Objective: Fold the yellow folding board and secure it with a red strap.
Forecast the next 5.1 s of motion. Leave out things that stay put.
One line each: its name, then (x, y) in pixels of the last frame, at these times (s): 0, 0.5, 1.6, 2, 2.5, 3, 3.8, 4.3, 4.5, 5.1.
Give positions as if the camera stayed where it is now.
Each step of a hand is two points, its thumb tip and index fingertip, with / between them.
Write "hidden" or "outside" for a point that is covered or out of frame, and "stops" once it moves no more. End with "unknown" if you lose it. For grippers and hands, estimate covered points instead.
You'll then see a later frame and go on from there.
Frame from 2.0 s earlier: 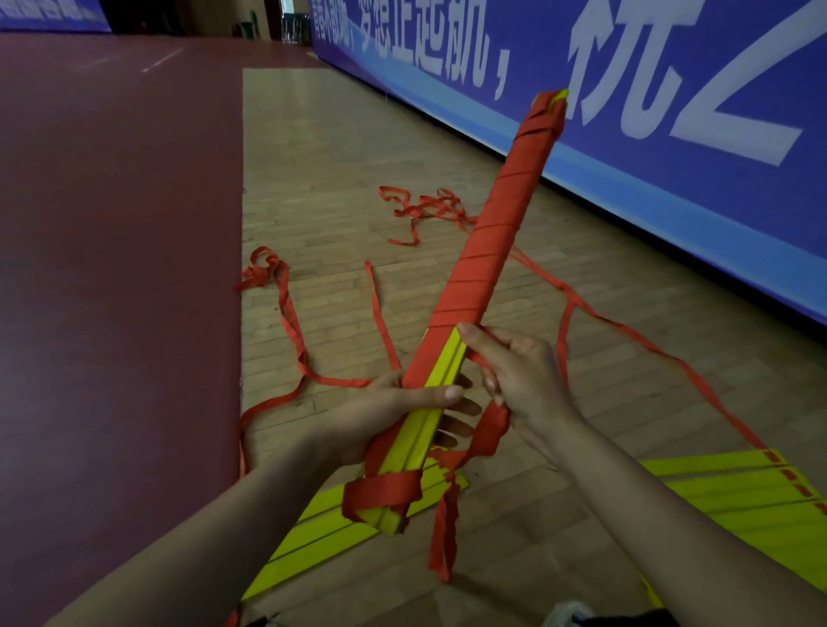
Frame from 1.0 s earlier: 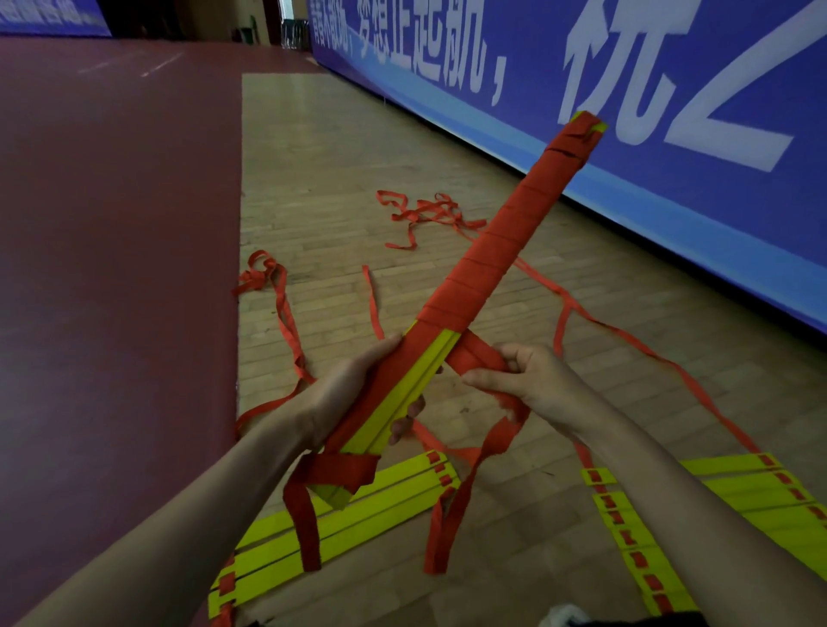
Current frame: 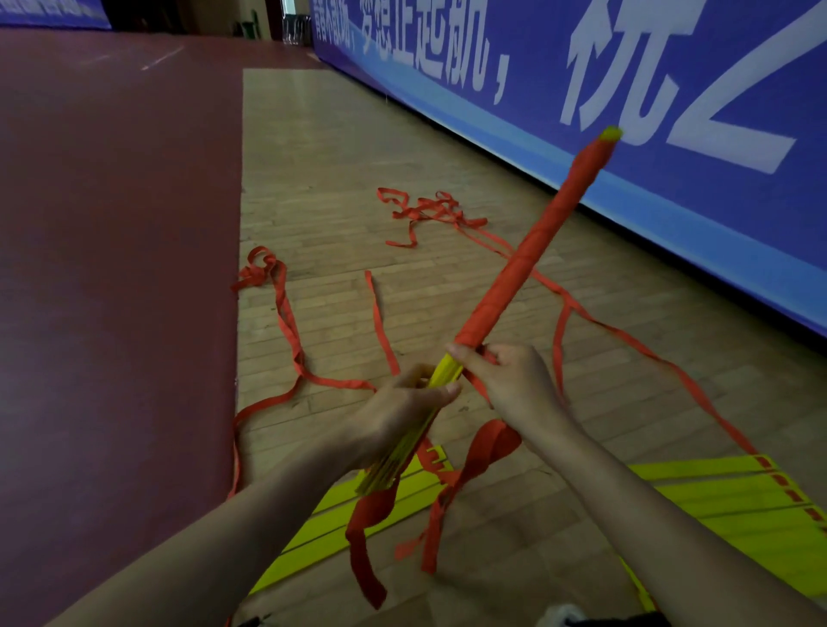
yellow folded slat bundle wrapped in red strap: (486, 314) (477, 311) (444, 294) (443, 303) (470, 330) (518, 319) (472, 383) (470, 378) (471, 362) (475, 339)
left hand: (462, 384)/(454, 386) (459, 403)/(461, 405) (416, 384)/(417, 378) (415, 401)/(415, 382) (430, 412)/(423, 387) (468, 396)/(466, 373) (453, 457)/(461, 448) (456, 450)/(449, 459) (448, 451)/(439, 461) (440, 449)/(427, 455)
right hand: (450, 341)/(484, 382) (458, 340)/(474, 366) (467, 370)/(468, 367) (471, 369)/(476, 369) (457, 360)/(478, 386) (466, 353)/(486, 392) (460, 390)/(469, 416) (459, 400)/(461, 419) (461, 420)/(453, 422) (471, 424)/(478, 424)

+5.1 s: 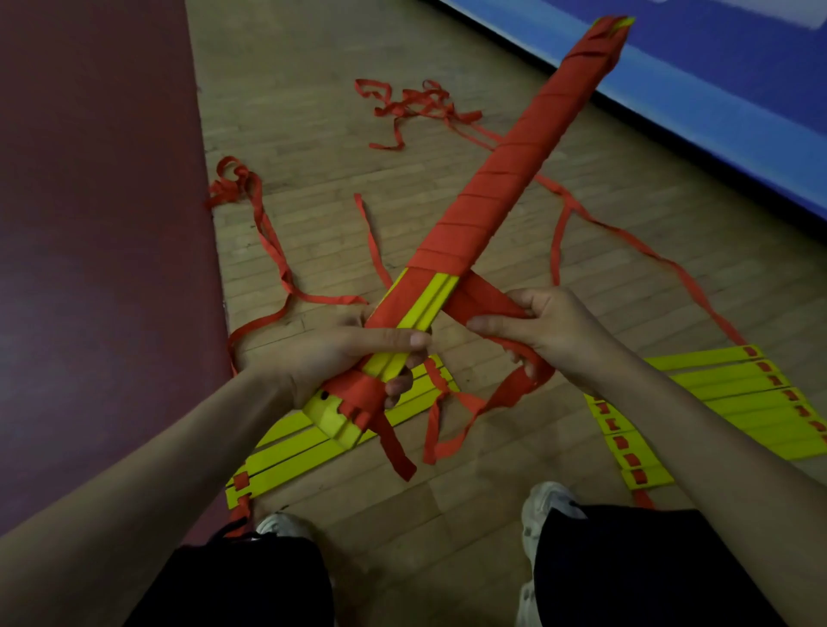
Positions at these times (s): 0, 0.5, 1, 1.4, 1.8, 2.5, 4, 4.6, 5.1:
yellow folded slat bundle wrapped in red strap: (470, 228) (473, 252) (503, 228) (509, 231) (494, 239) (491, 224) (524, 217) (546, 182) (521, 213)
left hand: (433, 349)/(419, 357) (440, 353)/(438, 325) (456, 339)/(433, 335) (463, 346)/(456, 351) (445, 360)/(458, 355) (438, 348)/(439, 337) (442, 348)/(425, 327) (462, 373)/(472, 356) (467, 354)/(467, 372)
right hand: (466, 324)/(474, 324) (448, 310)/(467, 335) (447, 285)/(473, 333) (469, 280)/(468, 304) (468, 279)/(460, 295) (472, 329)/(483, 321) (441, 305)/(477, 346) (457, 295)/(462, 311) (466, 303)/(461, 300)

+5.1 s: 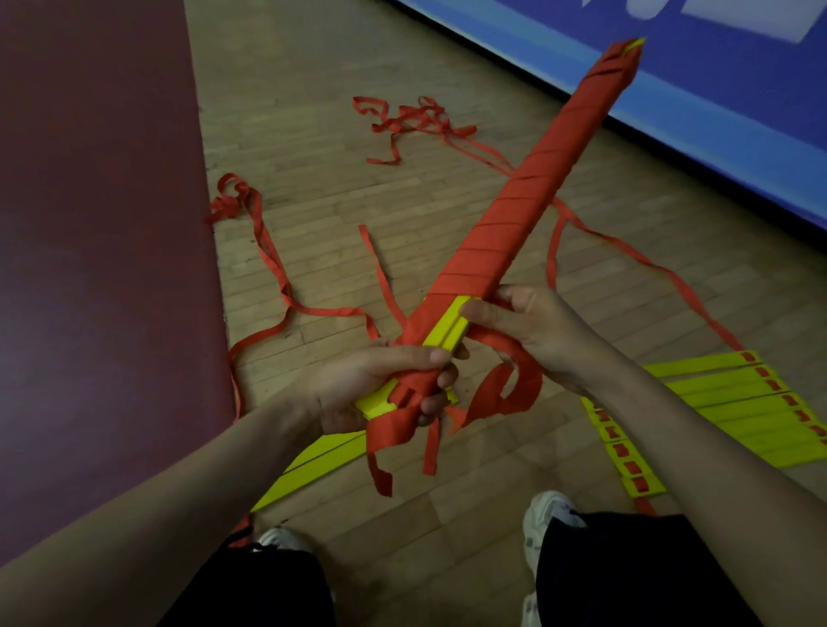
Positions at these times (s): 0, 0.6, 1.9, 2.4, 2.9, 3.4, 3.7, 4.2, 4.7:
yellow folded slat bundle wrapped in red strap: (508, 226) (495, 202) (519, 195) (489, 210) (517, 197) (487, 240) (554, 230) (568, 175) (540, 158)
left hand: (458, 363)/(459, 380) (431, 356)/(429, 370) (449, 359)/(458, 366) (439, 376)/(442, 351) (432, 377)/(445, 338) (420, 370)/(423, 340) (449, 365)/(430, 327) (454, 376)/(453, 375) (444, 356)/(435, 335)
right hand: (458, 314)/(453, 311) (456, 331)/(461, 335) (475, 289)/(497, 322) (452, 320)/(466, 355) (462, 372)/(482, 383) (451, 354)/(478, 366) (435, 314)/(458, 354) (464, 312)/(472, 329) (472, 346)/(477, 356)

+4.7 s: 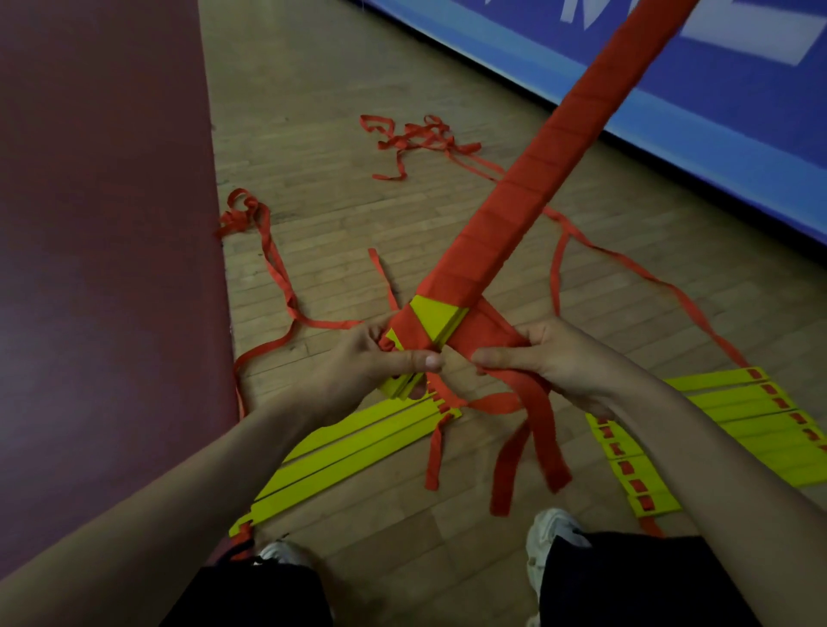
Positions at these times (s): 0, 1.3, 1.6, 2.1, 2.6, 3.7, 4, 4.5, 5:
yellow folded slat bundle wrapped in red strap: (538, 181) (543, 191) (565, 212) (538, 197) (490, 174) (571, 192) (515, 239) (502, 251) (534, 211)
left hand: (445, 370)/(436, 350) (465, 367)/(455, 338) (475, 380)/(446, 335) (454, 367)/(465, 370) (433, 344)/(434, 345) (469, 357)/(444, 347) (440, 329)/(453, 352) (444, 373)/(448, 378) (431, 368)/(433, 360)
right hand: (472, 361)/(477, 371) (448, 310)/(473, 360) (461, 315)/(477, 351) (462, 318)/(461, 331) (469, 334)/(465, 339) (457, 315)/(466, 354) (458, 315)/(462, 350) (448, 322)/(459, 359) (458, 287)/(442, 360)

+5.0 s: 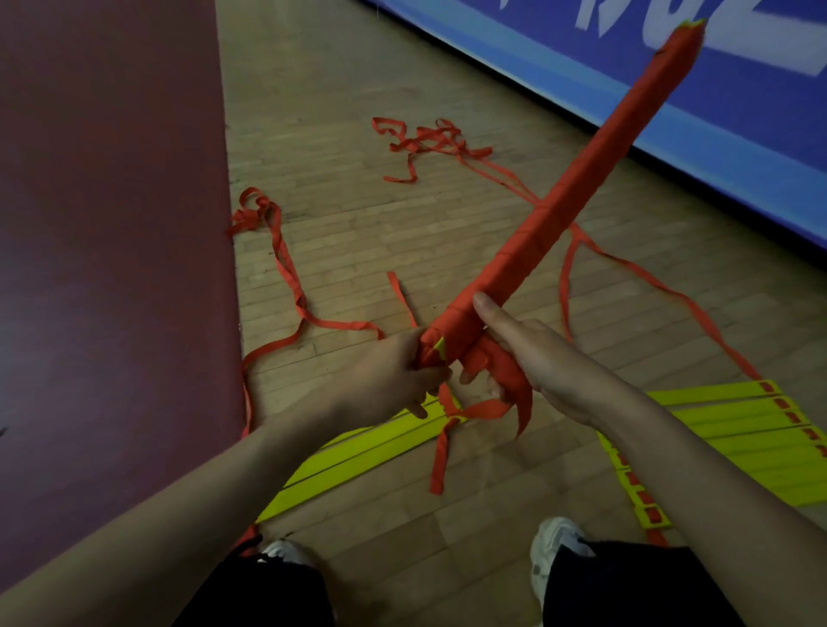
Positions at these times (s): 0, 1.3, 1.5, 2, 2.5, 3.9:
yellow folded slat bundle wrapped in red strap: (553, 217) (436, 367) (423, 366) (377, 368) (374, 398) (473, 439)
left hand: (443, 371)/(446, 364) (442, 377)/(452, 332) (435, 376)/(459, 332) (428, 362)/(436, 354) (440, 282)/(434, 316) (340, 300)/(329, 289)
right hand: (475, 292)/(455, 364) (492, 325)/(488, 397) (481, 311)/(475, 366) (481, 314)/(463, 350) (464, 304)/(472, 305) (375, 389)/(369, 324)

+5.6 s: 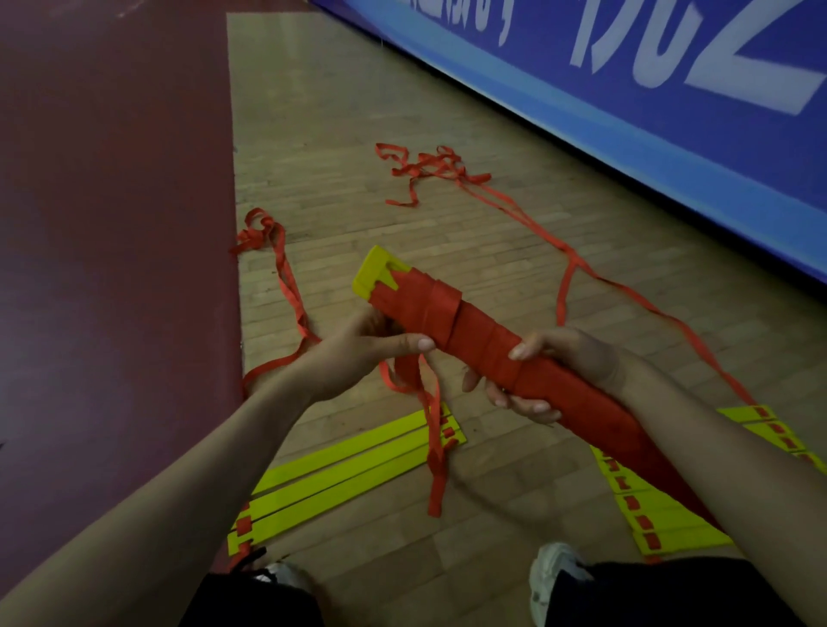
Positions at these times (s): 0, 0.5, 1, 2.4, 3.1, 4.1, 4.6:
yellow folded slat bundle wrapped in red strap: (543, 381) (536, 367) (526, 348) (575, 382) (524, 375) (551, 357) (530, 349)
left hand: (435, 340)/(441, 323) (433, 337)/(439, 351) (432, 334)/(452, 343) (444, 302)/(463, 345) (400, 310)/(403, 329) (437, 336)/(439, 344) (395, 293)/(405, 312)
right hand: (493, 354)/(489, 379) (501, 332)/(482, 365) (487, 319)/(482, 331) (469, 375)/(452, 329) (507, 420)/(516, 398) (483, 356)/(490, 324) (508, 358)/(469, 298)

